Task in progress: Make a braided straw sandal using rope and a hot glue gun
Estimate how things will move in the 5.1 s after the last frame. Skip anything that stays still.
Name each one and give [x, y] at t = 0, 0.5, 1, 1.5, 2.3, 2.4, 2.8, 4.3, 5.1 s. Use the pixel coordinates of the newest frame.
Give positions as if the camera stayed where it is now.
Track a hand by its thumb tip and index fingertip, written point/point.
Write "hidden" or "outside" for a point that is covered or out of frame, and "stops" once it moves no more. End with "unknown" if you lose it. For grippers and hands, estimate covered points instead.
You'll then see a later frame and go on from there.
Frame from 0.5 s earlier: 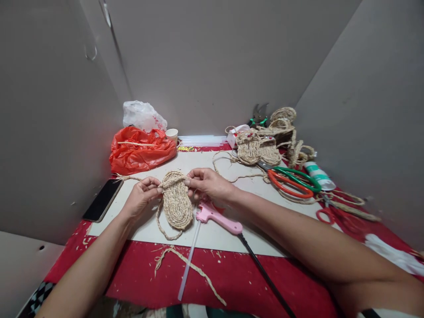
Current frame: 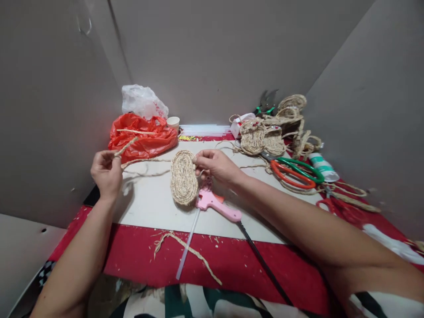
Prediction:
woven straw sandal sole: [184, 178] [183, 186] [184, 192] [180, 204] [176, 215] [176, 215] [176, 215] [176, 214] [178, 192]
long braided straw rope: [142, 162] [148, 176] [135, 182] stops
short braided straw rope: [185, 246] [185, 246] [189, 250] [176, 251] [152, 189] [158, 187] [173, 192] [236, 197] [222, 200]
left hand: [121, 159]/[118, 156] [137, 180]/[145, 164] [173, 245]/[177, 248] [164, 254]/[163, 262] [140, 201]/[142, 197] [145, 198]/[147, 194] [163, 204]/[163, 203] [178, 194]/[173, 192] [176, 172]/[175, 170]
right hand: [190, 163]/[197, 164] [189, 170]/[195, 169] [188, 175]/[193, 174] [183, 184]/[189, 181] [183, 181]/[176, 174] [182, 185]/[172, 173] [186, 179]/[185, 181] [190, 167]/[185, 169] [184, 173]/[187, 172]

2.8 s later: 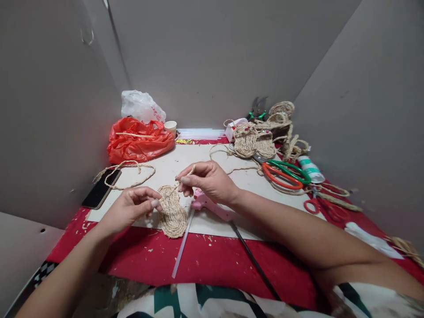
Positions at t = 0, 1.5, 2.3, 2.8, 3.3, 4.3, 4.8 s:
woven straw sandal sole: [172, 213] [172, 213] [173, 192] [173, 201] [173, 201] [170, 197] [169, 199]
short braided straw rope: [169, 192] [227, 194] [213, 194] [212, 201] [212, 201] [187, 169] [184, 214]
left hand: [159, 203]/[159, 202] [174, 195]/[169, 193] [172, 173]/[171, 171] [177, 185]/[174, 184] [178, 187]/[174, 186] [170, 180]/[165, 177] [170, 183]/[167, 182]
right hand: [180, 179]/[179, 181] [184, 168]/[180, 170] [179, 174]/[182, 173] [179, 189]/[181, 186] [181, 191]/[181, 186] [182, 174]/[186, 185] [170, 190]/[178, 209]

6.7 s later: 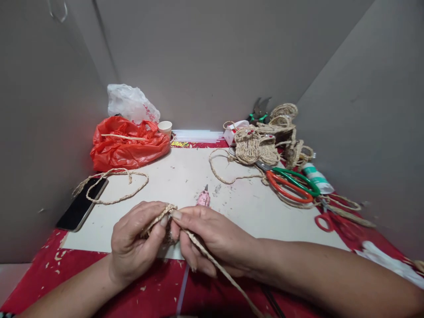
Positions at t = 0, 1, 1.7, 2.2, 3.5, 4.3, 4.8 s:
woven straw sandal sole: [159, 220] [162, 229] [162, 231] [156, 225] [167, 228] stops
short braided straw rope: [219, 267] [197, 275] [213, 277] [213, 267] [218, 261] [216, 266] [223, 229]
left hand: [162, 223]/[169, 210] [163, 227]/[171, 221] [163, 229]/[171, 226] [162, 225]/[165, 217] [162, 217]/[163, 211] [171, 204]/[168, 201] [168, 203]/[164, 200]
right hand: [171, 213]/[173, 238] [172, 226]/[171, 247] [173, 224]/[178, 248] [170, 216]/[174, 241] [176, 216]/[165, 208] [179, 208]/[173, 203] [185, 214]/[173, 210]

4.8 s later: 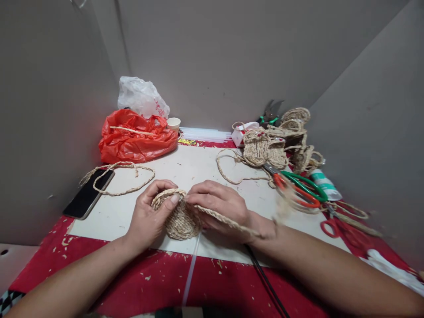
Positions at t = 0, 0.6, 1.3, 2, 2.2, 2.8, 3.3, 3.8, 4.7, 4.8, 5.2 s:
woven straw sandal sole: [178, 217] [180, 220] [183, 227] [181, 237] [181, 231] [187, 195] [193, 203] [190, 213] [196, 210] stops
short braided straw rope: [235, 225] [232, 202] [189, 237] [218, 210] [211, 215] [186, 232] [179, 202] [171, 194] [168, 192] stops
left hand: [178, 197]/[174, 194] [179, 198]/[176, 197] [180, 196]/[173, 192] [178, 196]/[171, 194] [177, 195]/[172, 192] [163, 192]/[158, 197] [181, 210]/[180, 212] [162, 203]/[166, 197] [163, 194]/[159, 195] [164, 194]/[158, 193] [165, 191]/[158, 187]
right hand: [195, 208]/[185, 204] [190, 201]/[184, 203] [184, 197]/[182, 198] [183, 213]/[173, 199] [183, 210]/[173, 199] [199, 188]/[189, 175] [197, 186]/[191, 174] [191, 192]/[191, 179] [199, 185]/[200, 172] [198, 187]/[200, 173] [197, 189]/[197, 176]

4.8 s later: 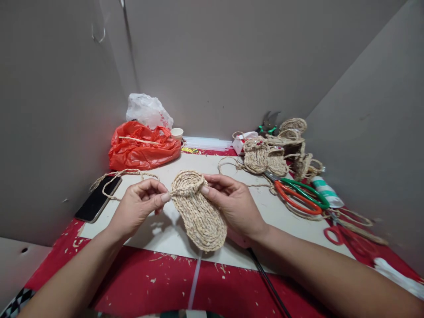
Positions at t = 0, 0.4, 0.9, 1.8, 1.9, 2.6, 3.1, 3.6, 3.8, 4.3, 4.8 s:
woven straw sandal sole: [197, 211] [197, 213] [198, 214] [199, 215] [199, 214] [194, 219] [182, 220] [177, 215] [180, 216] [180, 235] [185, 232]
short braided straw rope: [173, 194] [173, 196] [172, 200] [174, 199] [175, 198] [173, 199] [168, 195] [163, 189] [165, 193] [150, 236] [157, 240]
left hand: [170, 197]/[164, 196] [171, 195]/[164, 191] [172, 200]/[170, 194] [173, 200]/[171, 198] [173, 200]/[171, 198] [170, 199]/[170, 197] [167, 195]/[167, 192] [164, 190]/[164, 187] [163, 195]/[165, 189] [172, 198]/[172, 194] [180, 208]/[176, 204]
right hand: [201, 191]/[202, 179] [200, 193]/[199, 181] [200, 192]/[198, 181] [199, 189]/[196, 184] [199, 190]/[195, 184] [203, 187]/[190, 188] [193, 187]/[185, 200] [192, 196]/[185, 187] [191, 197]/[186, 192] [185, 216]/[177, 212] [189, 209]/[182, 206]

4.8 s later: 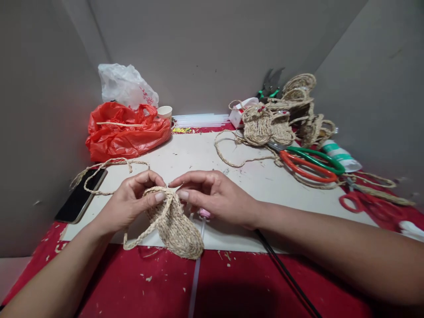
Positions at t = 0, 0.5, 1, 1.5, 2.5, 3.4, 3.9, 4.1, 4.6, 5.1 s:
woven straw sandal sole: [176, 224] [180, 229] [177, 233] [172, 228] [172, 201] [175, 213] [176, 208] [178, 207] [175, 202] [172, 197]
short braided straw rope: [139, 239] [149, 250] [152, 252] [163, 269] [147, 172] [147, 180] [149, 181] [151, 180] [151, 178] [148, 176]
left hand: [167, 196]/[163, 191] [175, 204]/[170, 198] [175, 203]/[169, 199] [170, 198]/[166, 195] [135, 197]/[131, 199] [143, 187]/[149, 178] [148, 183]/[142, 178] [149, 184]/[141, 180] [151, 182]/[143, 179] [149, 180]/[143, 176]
right hand: [178, 196]/[170, 193] [177, 205]/[177, 201] [180, 206]/[179, 203] [177, 211]/[165, 206] [182, 174]/[185, 177] [181, 178]/[183, 179] [185, 174]/[185, 173] stops

